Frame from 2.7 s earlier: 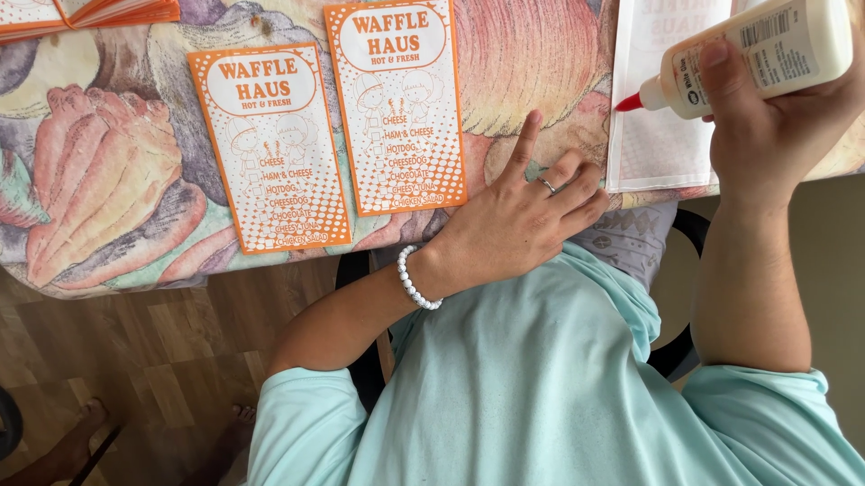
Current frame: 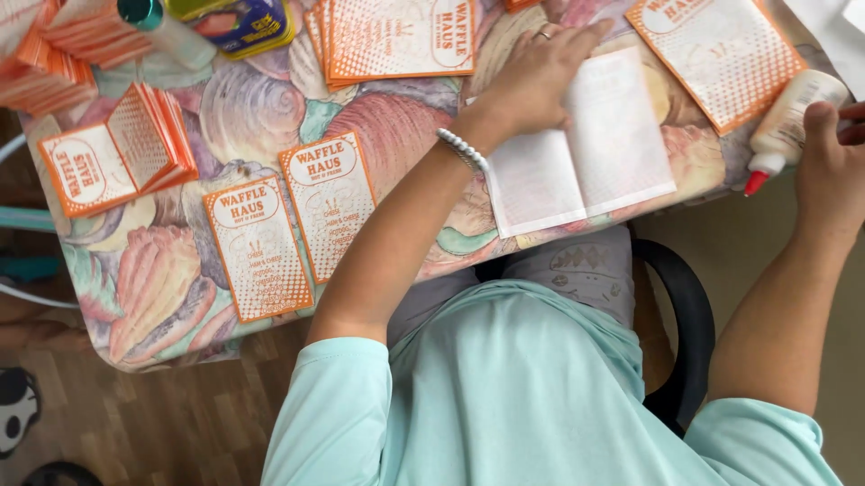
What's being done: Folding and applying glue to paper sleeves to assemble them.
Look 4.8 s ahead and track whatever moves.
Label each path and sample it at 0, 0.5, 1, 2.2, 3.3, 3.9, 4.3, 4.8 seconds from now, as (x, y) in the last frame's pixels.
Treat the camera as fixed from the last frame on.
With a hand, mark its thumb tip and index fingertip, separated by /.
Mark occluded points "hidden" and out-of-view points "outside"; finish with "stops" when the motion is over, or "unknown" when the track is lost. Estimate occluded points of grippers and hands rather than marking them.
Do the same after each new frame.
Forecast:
white glue bottle with red tip: (795, 121) (736, 128) stops
orange and white Waffle Haus paper sleeve: (570, 142) (594, 235) (455, 322) (544, 249) (529, 208) (536, 203) stops
left hand: (568, 127)/(609, 18) (500, 162)/(564, 155) (378, 252)/(379, 217) (498, 260)/(490, 223) (494, 233)/(478, 172) stops
right hand: (824, 106)/(832, 123) (758, 102)/(749, 76) (548, 230)/(532, 170) (577, 229)/(651, 111) (493, 194)/(482, 163) (557, 150)/(543, 134) (547, 156)/(534, 126) (568, 141)/(559, 118)

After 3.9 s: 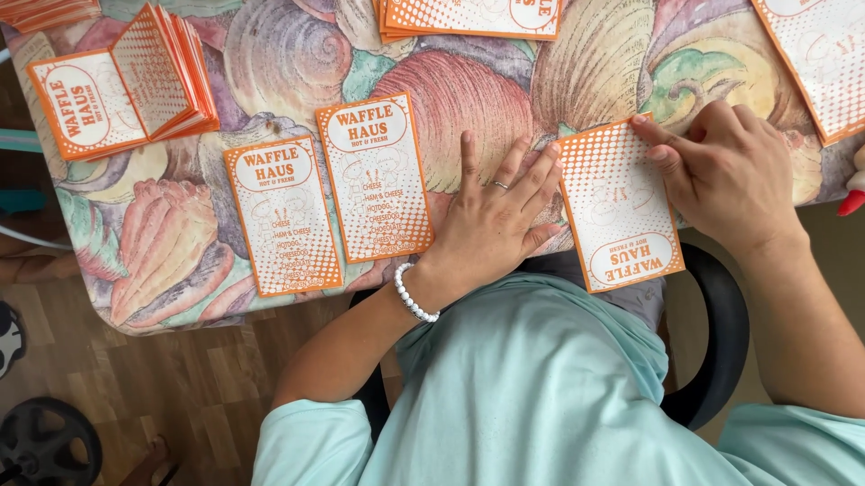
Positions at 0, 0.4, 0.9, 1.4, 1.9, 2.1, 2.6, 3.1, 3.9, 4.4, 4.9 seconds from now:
orange and white Waffle Haus paper sleeve: (618, 204) (619, 204) (617, 205) (622, 229) (652, 233) (613, 207) (600, 203) stops
left hand: (558, 230)/(561, 161) (557, 231)/(563, 160) (558, 232)/(563, 161) (568, 269)/(544, 234) (564, 195)/(574, 170) (523, 188)/(529, 159) (537, 249)/(531, 183) (532, 252)/(524, 188) stops
right hand: (655, 148)/(638, 125) (654, 156)/(638, 116) (672, 139)/(661, 109) (665, 260)/(761, 200) (706, 229)/(828, 116) (671, 180)/(711, 95) (554, 247)/(553, 186) (556, 226)/(568, 222) (663, 187)/(643, 151) (630, 225)/(603, 166) (664, 191)/(643, 147)

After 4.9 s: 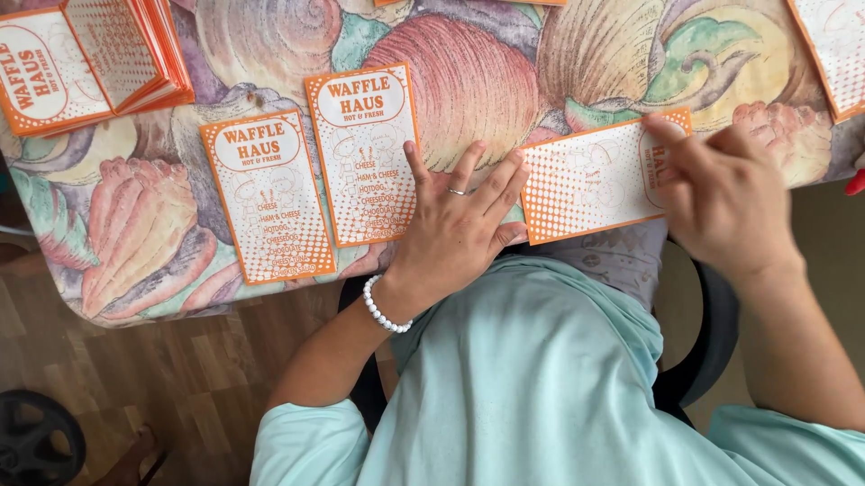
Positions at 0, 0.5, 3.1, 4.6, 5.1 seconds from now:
white glue bottle with red tip: (858, 175) hidden outside (693, 260) hidden
orange and white Waffle Haus paper sleeve: (607, 177) (609, 172) outside stops
orange and white Waffle Haus paper sleeve: (365, 154) (365, 154) (555, 136) (598, 120) (631, 103)
left hand: (530, 231)/(527, 166) (528, 229)/(526, 169) (614, 195)/(613, 188) (515, 215)/(517, 194) (557, 280)/(544, 211)
right hand: (671, 168)/(650, 122) (562, 200)/(532, 147) outside (653, 260)/(660, 225) unknown

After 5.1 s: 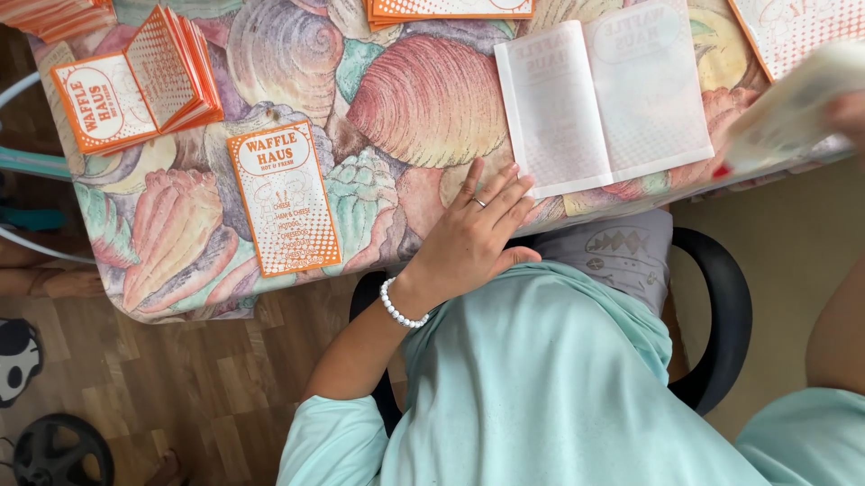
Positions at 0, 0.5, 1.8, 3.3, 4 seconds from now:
white glue bottle with red tip: hidden hidden (614, 174) (693, 146) (755, 126)
orange and white Waffle Haus paper sleeve: (600, 99) (586, 98) (571, 95) (577, 101) (580, 99)
left hand: (548, 264)/(532, 201) (543, 283)/(533, 206) (534, 277)/(531, 209) stops

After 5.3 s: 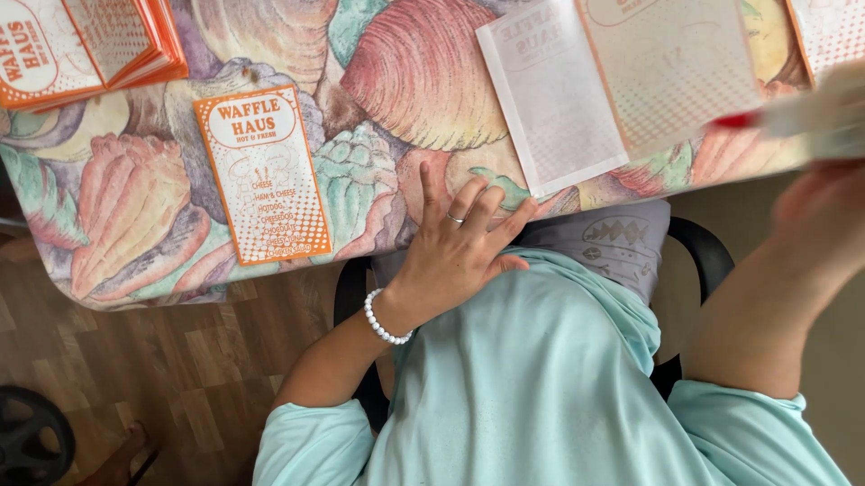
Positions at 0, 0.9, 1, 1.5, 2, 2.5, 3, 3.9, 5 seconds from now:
white glue bottle with red tip: (822, 119) (724, 93) (748, 78) (735, 73) (793, 95) (850, 138) outside outside (782, 203)
orange and white Waffle Haus paper sleeve: (601, 81) (542, 94) (552, 90) (565, 95) (591, 79) (653, 86) (727, 103) (647, 95) (646, 95)
left hand: (534, 270)/(532, 200) (536, 268)/(532, 199) (535, 269)/(532, 201) (536, 272)/(532, 201) (536, 274)/(531, 201) (559, 241)/(543, 175) (696, 136)/(742, 97) (697, 176)/(715, 112) (754, 118)/(729, 98)
right hand: (841, 98)/(835, 92) (696, 75)/(754, 50) (754, 55)/(793, 26) (728, 48)/(716, 46) (817, 62)/(785, 76) outside/(834, 120) outside outside (774, 230)/(762, 204)

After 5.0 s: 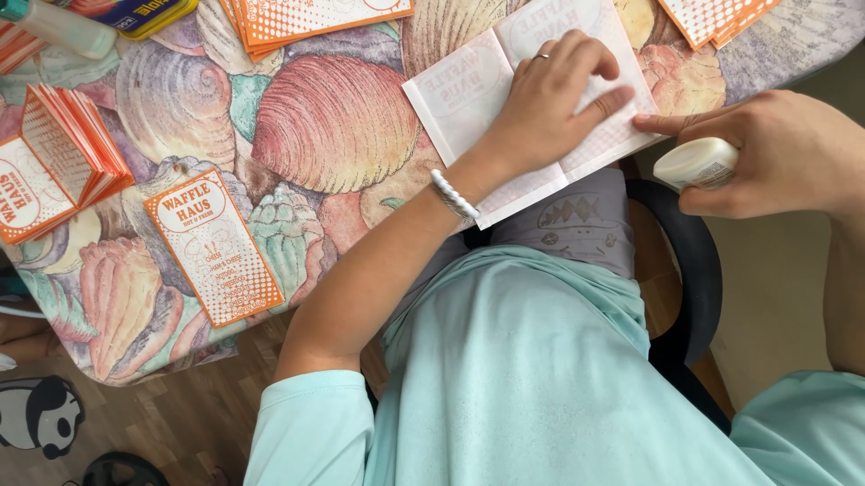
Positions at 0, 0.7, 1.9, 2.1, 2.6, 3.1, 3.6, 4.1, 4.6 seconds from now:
white glue bottle with red tip: (697, 165) (701, 158) (714, 152) (739, 148) (716, 126) (538, 142) (505, 144) (505, 135) (500, 128)
orange and white Waffle Haus paper sleeve: (527, 97) (536, 92) (538, 102) (554, 101) (524, 109) (507, 103) (494, 94) (488, 92) (490, 88)
left hand: (626, 96)/(606, 80) (635, 185)/(645, 86) (368, 205)/(372, 206) (364, 222)/(366, 238) (453, 191)/(456, 184) (437, 189)/(442, 162) (438, 214)/(432, 188) (448, 240)/(453, 223) (449, 239)/(455, 221)
right hand: (696, 194)/(681, 170) (695, 187)/(633, 126) (689, 170)/(658, 113) (700, 156)/(682, 118) (732, 126)/(702, 84) (505, 159)/(537, 142) (474, 157)/(507, 140) (472, 151)/(506, 132) (467, 141)/(499, 124)

